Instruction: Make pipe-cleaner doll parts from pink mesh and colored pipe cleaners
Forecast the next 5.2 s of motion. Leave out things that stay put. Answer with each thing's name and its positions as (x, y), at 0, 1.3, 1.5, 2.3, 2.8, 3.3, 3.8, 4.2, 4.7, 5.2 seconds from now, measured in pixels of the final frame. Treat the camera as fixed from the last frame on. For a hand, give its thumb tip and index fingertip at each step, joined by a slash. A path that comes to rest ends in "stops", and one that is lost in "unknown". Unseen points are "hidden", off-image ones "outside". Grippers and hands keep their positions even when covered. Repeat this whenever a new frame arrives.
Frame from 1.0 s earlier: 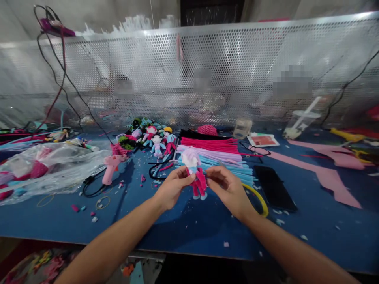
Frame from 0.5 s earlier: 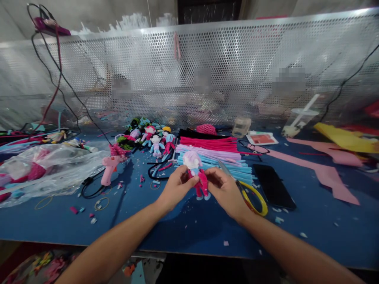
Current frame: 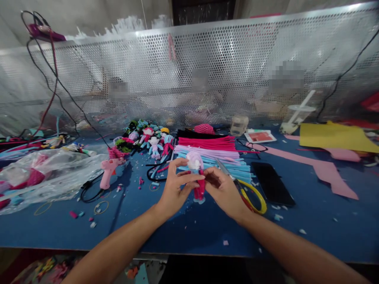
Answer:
left hand: (196, 183)/(204, 179) (189, 181)/(198, 181) (194, 186)/(198, 184) (192, 180)/(195, 184) (188, 176)/(198, 175) (188, 170)/(180, 159) (199, 178)/(195, 174) (194, 177)/(196, 174) (197, 180)/(197, 182) (194, 175)/(193, 175)

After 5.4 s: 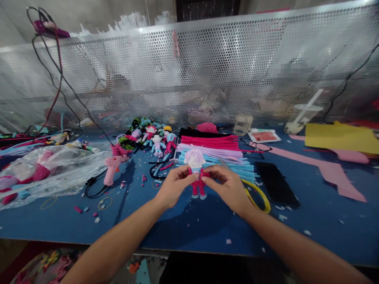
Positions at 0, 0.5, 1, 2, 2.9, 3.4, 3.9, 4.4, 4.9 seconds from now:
pink and blue pipe-cleaner doll with lilac hair: (197, 172) (197, 170) (197, 173) (198, 169) (198, 166) (198, 165) (199, 164) (199, 166) (197, 171)
left hand: (200, 174)/(200, 176) (192, 168)/(196, 171) (195, 173)/(194, 182) (195, 171)/(193, 168) (196, 170)/(195, 164) (200, 182)/(195, 161) (204, 182)/(199, 162) (204, 183)/(201, 164) (193, 170)/(193, 167)
right hand: (204, 177)/(203, 174) (205, 173)/(204, 166) (203, 179)/(201, 170) (204, 174)/(203, 166) (202, 171)/(202, 164) (206, 170)/(204, 162) (205, 172)/(205, 166) (204, 171)/(203, 165) (204, 174)/(202, 168)

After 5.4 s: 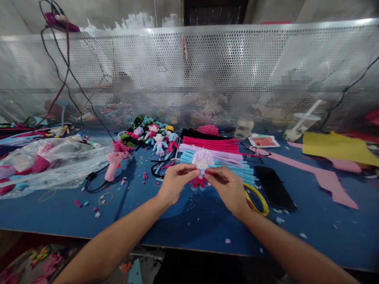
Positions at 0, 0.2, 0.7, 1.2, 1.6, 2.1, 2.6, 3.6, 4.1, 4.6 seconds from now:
pink and blue pipe-cleaner doll with lilac hair: (201, 170) (201, 168) (205, 164) (198, 162) (202, 163) stops
left hand: (200, 173)/(198, 169) (199, 171)/(197, 167) (207, 187)/(201, 161) (202, 181)/(197, 160) (202, 181)/(199, 160) (202, 180)/(200, 161) (204, 178)/(204, 174) (200, 173)/(201, 162) (200, 171)/(200, 167) (202, 174)/(201, 165)
right hand: (206, 176)/(207, 171) (206, 174)/(208, 166) (211, 167)/(212, 161) (209, 170)/(207, 161) (209, 169)/(206, 165) (205, 173)/(202, 165) stops

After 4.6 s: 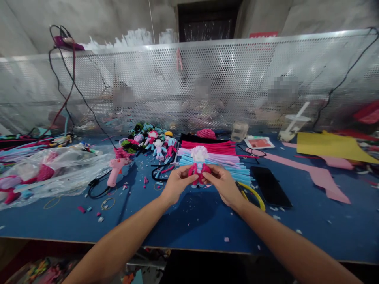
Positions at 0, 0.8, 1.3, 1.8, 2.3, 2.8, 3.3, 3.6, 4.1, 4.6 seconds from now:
pink and blue pipe-cleaner doll with lilac hair: (199, 166) (198, 166) (211, 166) (216, 179) (201, 164) (196, 164) (200, 166) stops
left hand: (199, 176)/(199, 167) (200, 182)/(196, 163) (202, 180)/(201, 165) (206, 193)/(205, 168) (198, 177)/(202, 174) (198, 179)/(195, 165) (200, 184)/(199, 165) (195, 170)/(200, 172) (198, 173)/(200, 174) (201, 181)/(200, 167)
right hand: (203, 173)/(200, 168) (208, 167)/(203, 167) (209, 169)/(208, 170) unknown

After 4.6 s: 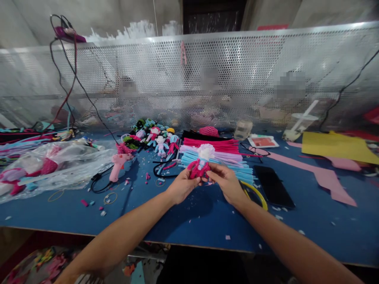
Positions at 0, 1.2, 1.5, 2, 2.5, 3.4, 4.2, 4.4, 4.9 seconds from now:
pink and blue pipe-cleaner doll with lilac hair: (202, 163) (201, 163) (202, 163) (147, 173) outside outside outside stops
left hand: (204, 179)/(203, 164) (204, 179)/(204, 173) (201, 178)/(200, 162) (140, 189)/(139, 174) (5, 211)/outside (17, 189)/outside (118, 169)/(111, 167) (123, 172)/(115, 164) (125, 177)/(119, 181)
right hand: (207, 171)/(204, 163) (211, 167)/(207, 162) (209, 168)/(206, 164) (202, 183)/(196, 182) (197, 197)/(188, 197) stops

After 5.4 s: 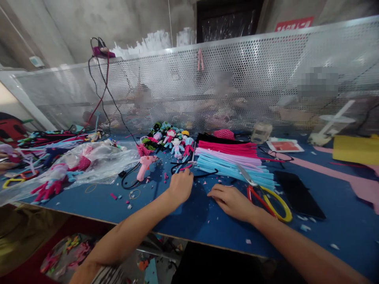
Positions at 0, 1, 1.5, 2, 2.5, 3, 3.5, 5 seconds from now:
hooked black pipe cleaner: (196, 176) (233, 140) (225, 157) stops
light blue pipe cleaner: hidden (190, 165) (211, 161) (246, 154) (255, 155) (256, 166) (236, 169) (235, 169)
bent black pipe cleaner: hidden hidden (200, 163) (200, 163) (201, 169) (201, 166) (194, 159) (187, 157)
left hand: (186, 183)/(192, 180) (186, 166)/(184, 154) (184, 159)/(188, 156) (206, 183)/(222, 182) (197, 168)/(200, 163) (191, 168)/(195, 168) (191, 149)/(188, 148) (185, 137)/(183, 139)
right hand: (216, 197)/(207, 198) (242, 157)/(238, 161) (232, 164)/(231, 153) (226, 171)/(222, 158) (241, 162)/(238, 151) (239, 163)/(238, 157) (230, 173)/(223, 168) (229, 175)/(221, 172)

